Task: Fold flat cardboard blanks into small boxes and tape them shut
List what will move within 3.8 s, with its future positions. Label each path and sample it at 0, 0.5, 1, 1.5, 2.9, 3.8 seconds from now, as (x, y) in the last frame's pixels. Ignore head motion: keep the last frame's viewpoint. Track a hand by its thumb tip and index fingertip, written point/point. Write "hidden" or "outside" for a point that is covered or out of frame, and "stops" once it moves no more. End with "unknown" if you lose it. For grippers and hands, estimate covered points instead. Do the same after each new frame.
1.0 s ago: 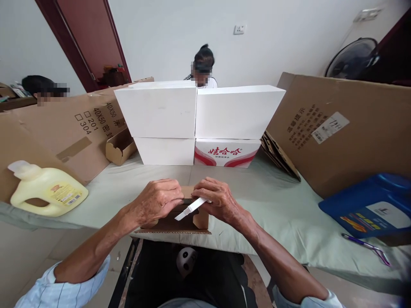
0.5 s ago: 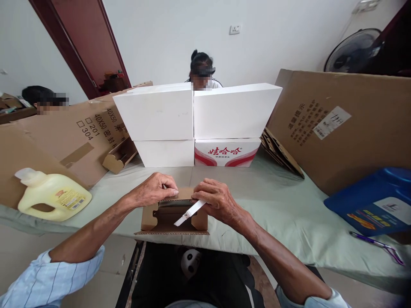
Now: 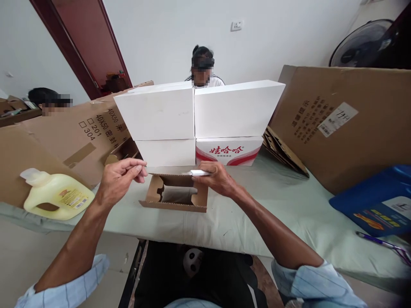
small brown cardboard box: (176, 193) (178, 182) (179, 181) (179, 181) (183, 190) (186, 190)
white utility knife: (198, 173) (199, 152) (222, 159) (235, 179) (234, 218) (234, 218)
left hand: (145, 166)/(147, 167) (150, 184)/(154, 187) (135, 215)/(139, 215) (99, 268)/(105, 263) (164, 189)/(176, 177) (160, 199)/(149, 179)
right hand: (191, 177)/(200, 181) (192, 160)/(201, 162) (214, 161)/(217, 167) (230, 181)/(229, 184) (202, 202)/(194, 186) (206, 198)/(213, 186)

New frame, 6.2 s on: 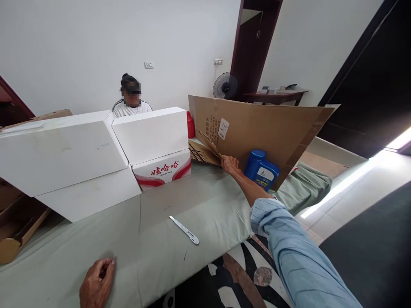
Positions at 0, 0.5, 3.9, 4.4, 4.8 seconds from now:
small brown cardboard box: (19, 229) (19, 229) outside (73, 274) (108, 276)
left hand: (111, 261)/(110, 264) (112, 261)/(110, 266) (23, 252)/(10, 258) outside (79, 261)/(82, 270)

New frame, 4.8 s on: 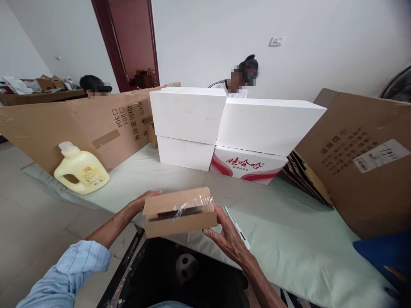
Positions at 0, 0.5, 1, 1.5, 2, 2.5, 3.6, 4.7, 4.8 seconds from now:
small brown cardboard box: (180, 213) (186, 201) (186, 200) (183, 200) (179, 198) (181, 200) (187, 199) stops
white utility knife: (237, 228) (240, 214) (244, 199) (177, 190) (170, 184) (177, 181) (237, 183) (251, 238) (251, 238)
left hand: (165, 190)/(163, 197) (161, 211)/(157, 181) (163, 211)/(158, 188) (163, 215)/(161, 191) (164, 210)/(162, 187) (163, 206)/(162, 186) (165, 206)/(164, 184) (188, 186)/(191, 192) (189, 186)/(193, 191)
right hand: (204, 227)/(205, 202) (210, 213)/(209, 208) (246, 201)/(243, 206) (190, 190)/(196, 196) (185, 185)/(196, 191) (185, 176)/(192, 183) (237, 184)/(247, 191) (202, 193)/(204, 180) (199, 193)/(201, 185)

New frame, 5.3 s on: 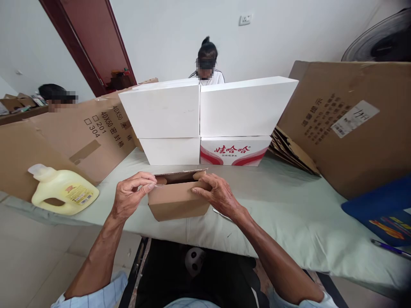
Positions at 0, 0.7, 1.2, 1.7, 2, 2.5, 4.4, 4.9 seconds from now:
small brown cardboard box: (179, 196) (172, 199) (171, 212) (172, 215) (175, 221) (168, 223) (163, 192) (163, 192)
left hand: (155, 182)/(156, 188) (87, 179)/(86, 180) (159, 189)/(164, 194) (176, 196)/(169, 205) (179, 198)/(168, 206) (186, 186)/(174, 193) (217, 228)/(209, 164) (147, 287)/(134, 205)
right hand: (192, 187)/(194, 182) (189, 196)/(196, 201) (190, 221)/(194, 220) (191, 222)/(192, 209) (191, 224)/(196, 199) (184, 231)/(188, 202) (210, 187)/(215, 145) unknown

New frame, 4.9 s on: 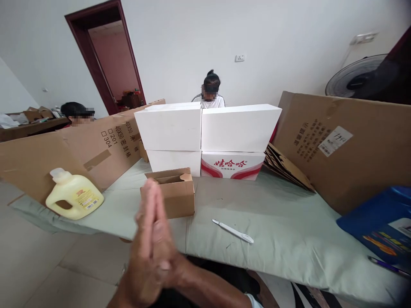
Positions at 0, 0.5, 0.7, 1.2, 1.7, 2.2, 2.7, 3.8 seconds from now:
small brown cardboard box: (172, 193) (172, 193) (172, 193) (170, 199) (169, 201) (169, 199) (172, 195) (174, 190)
left hand: (158, 259)/(149, 198) (110, 213)/(106, 201) (146, 204)/(144, 179) (155, 216)/(162, 193) (149, 221)/(165, 196) (150, 221)/(155, 191) (159, 195)/(140, 180) (141, 182)/(139, 177)

